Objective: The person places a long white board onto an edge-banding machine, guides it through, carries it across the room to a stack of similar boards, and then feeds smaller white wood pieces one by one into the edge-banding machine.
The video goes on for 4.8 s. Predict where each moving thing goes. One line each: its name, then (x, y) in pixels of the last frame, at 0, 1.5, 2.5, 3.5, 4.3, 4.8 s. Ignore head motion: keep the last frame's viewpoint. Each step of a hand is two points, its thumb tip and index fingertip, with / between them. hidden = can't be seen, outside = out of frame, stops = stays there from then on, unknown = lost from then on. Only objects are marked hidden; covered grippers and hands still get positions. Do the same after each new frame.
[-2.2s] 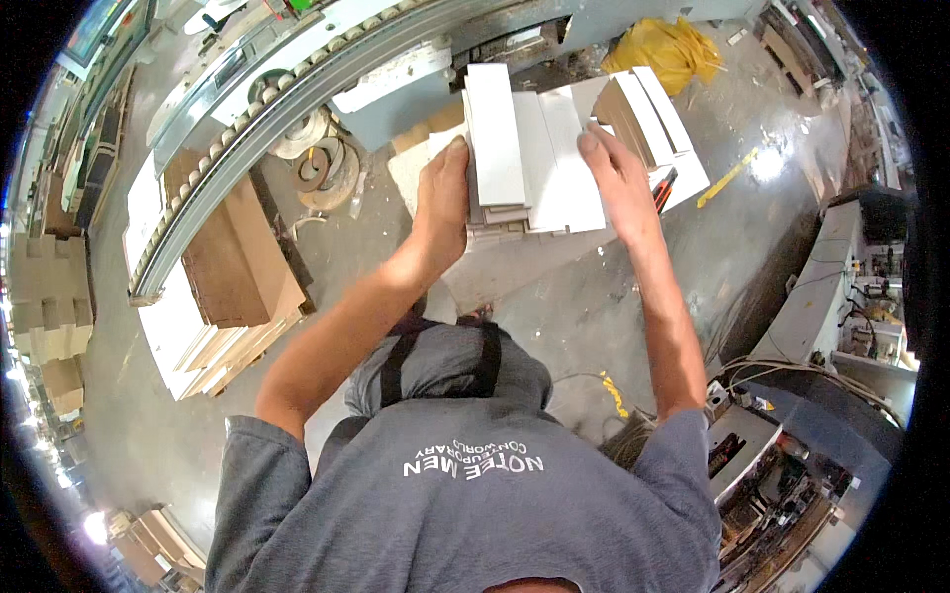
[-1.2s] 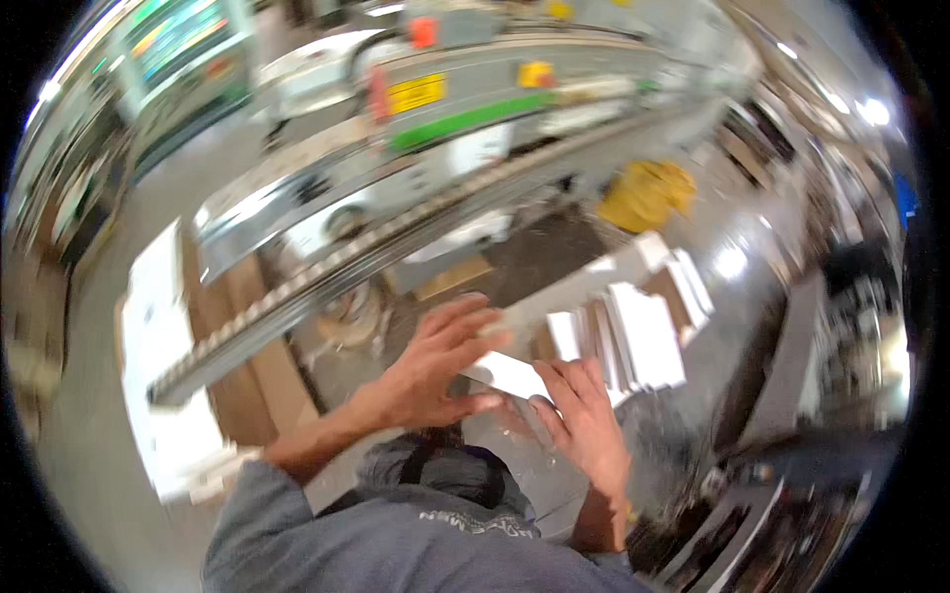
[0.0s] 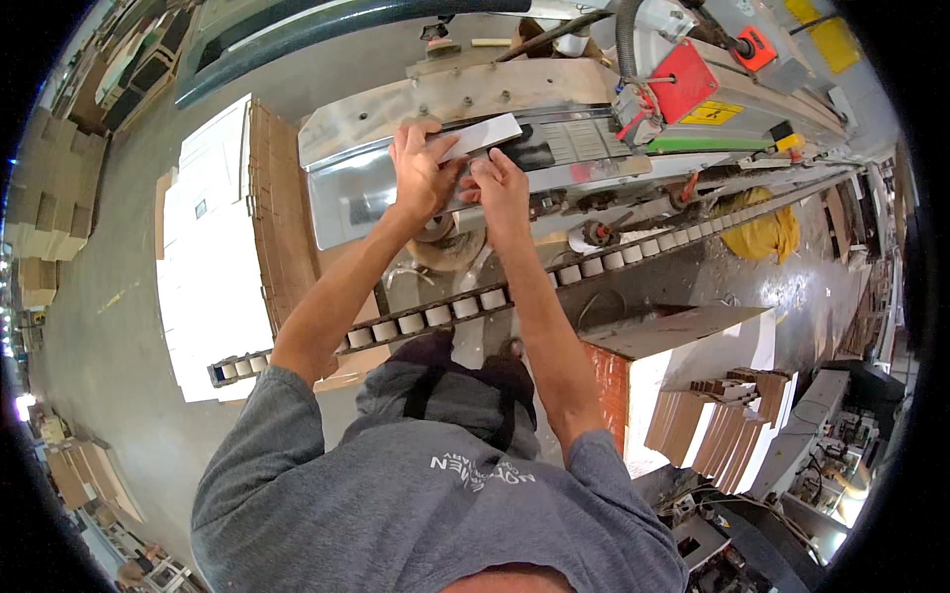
small white wood piece: (477, 138) (557, 120) (586, 113) hidden hidden hidden
small white wood piece: hidden hidden hidden (760, 453) (638, 319) (489, 137)
left hand: (459, 159)/(455, 132) (520, 138)/(517, 134) (586, 127)/(572, 123) (574, 315)/(581, 309) (597, 318)/(636, 282) (452, 162)/(447, 136)
right hand: (474, 163)/(482, 154) (549, 135)/(548, 143) (560, 270)/(572, 229) (737, 463)/(765, 463) (648, 357)/(669, 326) (491, 180)/(506, 154)

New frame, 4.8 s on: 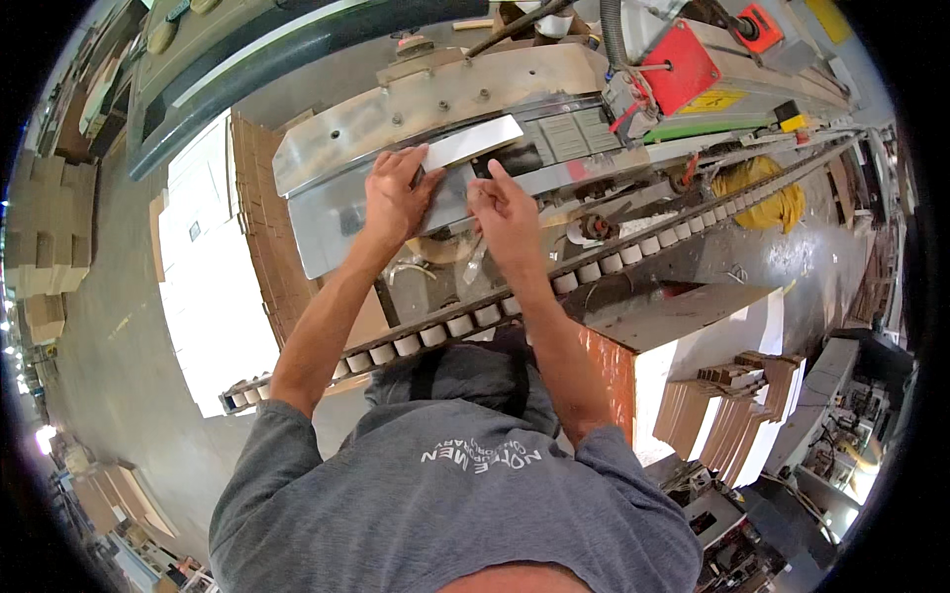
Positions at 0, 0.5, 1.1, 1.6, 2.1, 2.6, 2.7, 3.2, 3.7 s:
small white wood piece: (471, 142) (469, 133) (553, 111) hidden hidden hidden hidden hidden hidden
small white wood piece: hidden hidden hidden hidden (770, 451) (767, 453) (769, 452) (619, 238) (479, 136)
left hand: (434, 172)/(426, 146) (426, 166)/(412, 153) (517, 135)/(507, 134) (578, 135)/(566, 121) (583, 275)/(589, 268) (604, 292)/(609, 283) (605, 292)/(613, 282) (573, 280)/(590, 230) (447, 164)/(442, 136)
right hand: (476, 190)/(491, 159) (463, 157)/(458, 160) (543, 130)/(544, 132) (581, 249)/(595, 215) (728, 422)/(757, 417) (738, 458)/(754, 449) (745, 458)/(760, 452) (610, 257)/(602, 252) (471, 167)/(488, 146)

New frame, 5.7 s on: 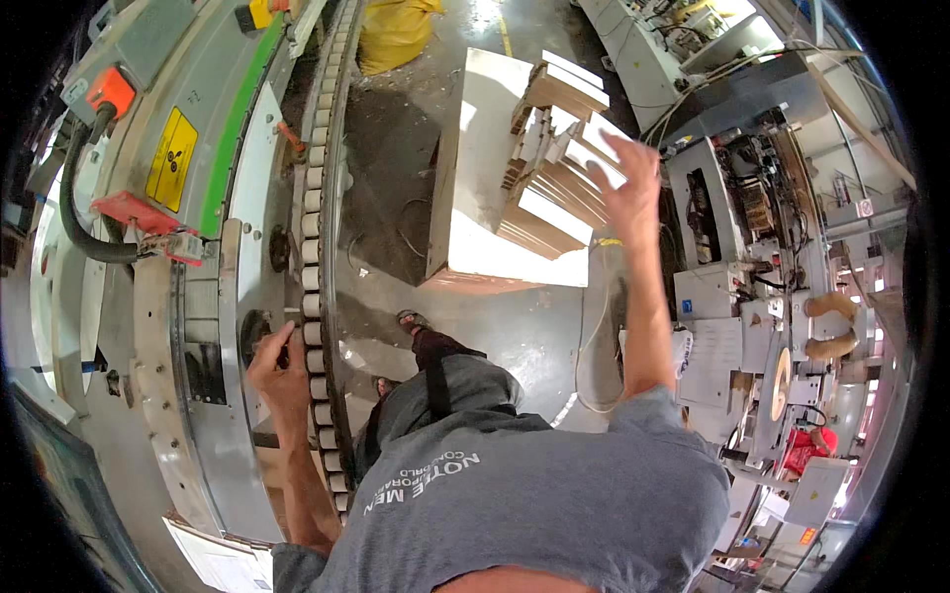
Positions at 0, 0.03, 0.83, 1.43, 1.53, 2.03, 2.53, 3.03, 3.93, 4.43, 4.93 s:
small white wood piece: (610, 141) (614, 147) (610, 132) (220, 404) (204, 411) (191, 401) (185, 380) (184, 299) hidden hidden hidden
small white wood piece: hidden hidden hidden hidden hidden hidden hidden hidden (622, 142) (622, 142) (578, 133)
left hand: (294, 336)/(289, 324) (298, 335)/(293, 323) (321, 319)/(313, 305) (249, 429)/(219, 423) (234, 437)/(207, 437) (223, 438)/(208, 445) (207, 417)/(204, 422) (199, 338)/(196, 341) (248, 370)/(244, 363) (341, 331)/(337, 323) (346, 337)/(325, 313)
right hand: (592, 163)/(601, 136) (603, 163)/(612, 135) (626, 154)/(629, 130) (251, 393)/(218, 382) (234, 409)/(206, 388) (213, 414)/(204, 388) (207, 394)/(211, 388) (201, 310)/(201, 298) (377, 295)/(361, 269) (638, 162)/(650, 133) (592, 159)/(591, 130)

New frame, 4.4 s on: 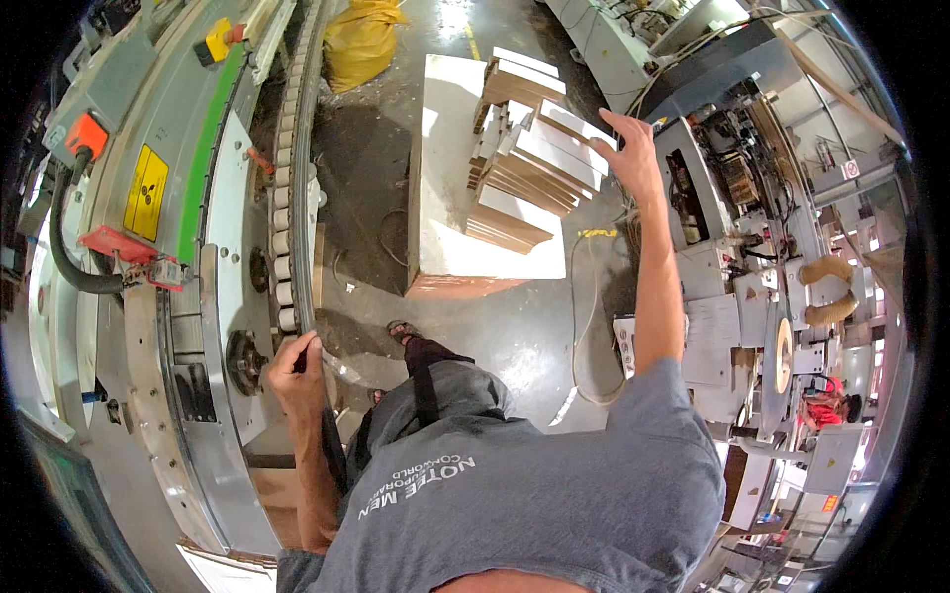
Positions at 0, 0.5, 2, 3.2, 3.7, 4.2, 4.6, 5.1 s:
small white wood piece: (577, 126) (526, 122) (181, 381) hidden hidden hidden hidden hidden
small white wood piece: hidden hidden hidden (536, 128) (569, 139) (305, 304) (185, 432) (172, 436)
left hand: (314, 342)/(310, 334) (317, 346)/(294, 325) (197, 424)/(193, 429) (208, 382)/(208, 383) (289, 327)/(286, 321) (342, 355)/(291, 323) (225, 441)/(200, 436) (210, 458)/(197, 463)
right hand: (594, 144)/(603, 113) (542, 147)/(537, 118) (198, 399)/(202, 397) (345, 274)/(326, 239) (556, 185)/(558, 156) (348, 284)/(349, 284) (217, 418)/(210, 398) (204, 427)/(198, 414)

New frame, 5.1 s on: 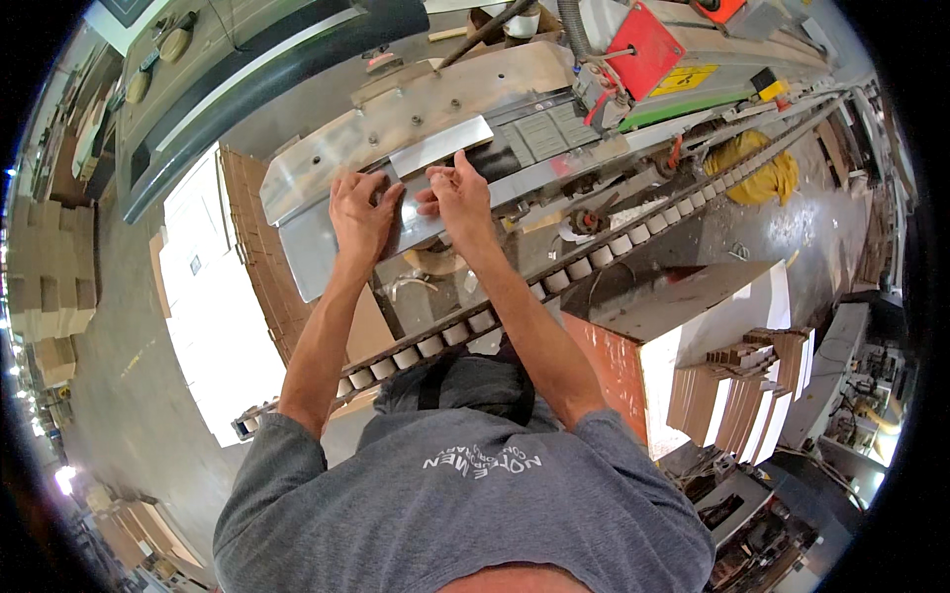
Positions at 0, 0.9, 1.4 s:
small white wood piece: (441, 147) (551, 101) hidden
left hand: (395, 187)/(383, 172) (514, 130)/(505, 132) (522, 157)/(523, 146)
right hand: (437, 175)/(441, 162) (532, 134)/(542, 116) (622, 265)/(639, 237)

